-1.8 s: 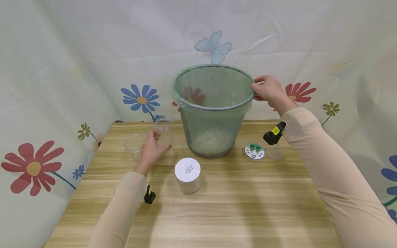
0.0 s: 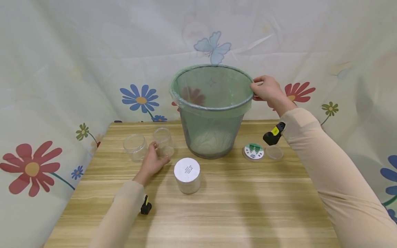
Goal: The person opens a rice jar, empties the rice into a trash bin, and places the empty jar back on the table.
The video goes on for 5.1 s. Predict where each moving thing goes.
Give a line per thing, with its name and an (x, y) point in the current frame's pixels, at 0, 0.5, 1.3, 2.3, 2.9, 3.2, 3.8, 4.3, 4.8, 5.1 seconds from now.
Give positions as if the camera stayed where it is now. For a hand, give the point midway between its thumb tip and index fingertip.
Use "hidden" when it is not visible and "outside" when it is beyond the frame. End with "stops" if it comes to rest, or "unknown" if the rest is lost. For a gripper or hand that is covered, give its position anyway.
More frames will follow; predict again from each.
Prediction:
wide clear rice jar with white top: (188, 182) (188, 182) (188, 182) (188, 182) (188, 182) (188, 182) (188, 181) (188, 177) (189, 173) (189, 170)
white jar lid: (187, 169) (187, 169) (187, 169) (187, 169) (187, 169) (187, 169) (187, 170) (190, 166) (193, 162) (196, 160)
left hand: (167, 150) (164, 155) (171, 170) (181, 178) (186, 178) (188, 178) (190, 176) (190, 173) (191, 170) (192, 167)
right hand: (253, 84) (253, 84) (253, 82) (255, 99) (249, 116) (246, 127) (242, 137) (237, 142) (235, 143) (232, 144)

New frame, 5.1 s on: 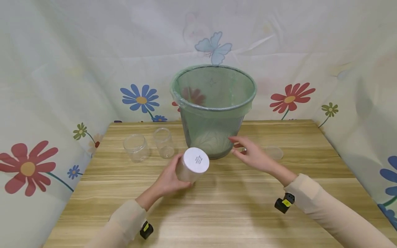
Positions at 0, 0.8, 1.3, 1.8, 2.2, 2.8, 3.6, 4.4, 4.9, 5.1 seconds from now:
wide clear rice jar with white top: (190, 170) (196, 162) (202, 159) (204, 159) (207, 157) stops
white jar lid: (196, 160) (206, 155) (213, 154) (215, 154) (217, 152) (219, 152) (221, 152) (222, 152) (222, 154) (222, 156)
left hand: (192, 167) (198, 161) (204, 159) (206, 158) (208, 157) stops
right hand: (232, 144) (223, 146) (220, 146) (219, 145) (218, 145) (220, 146) (221, 146) (221, 150) (220, 155) (221, 156)

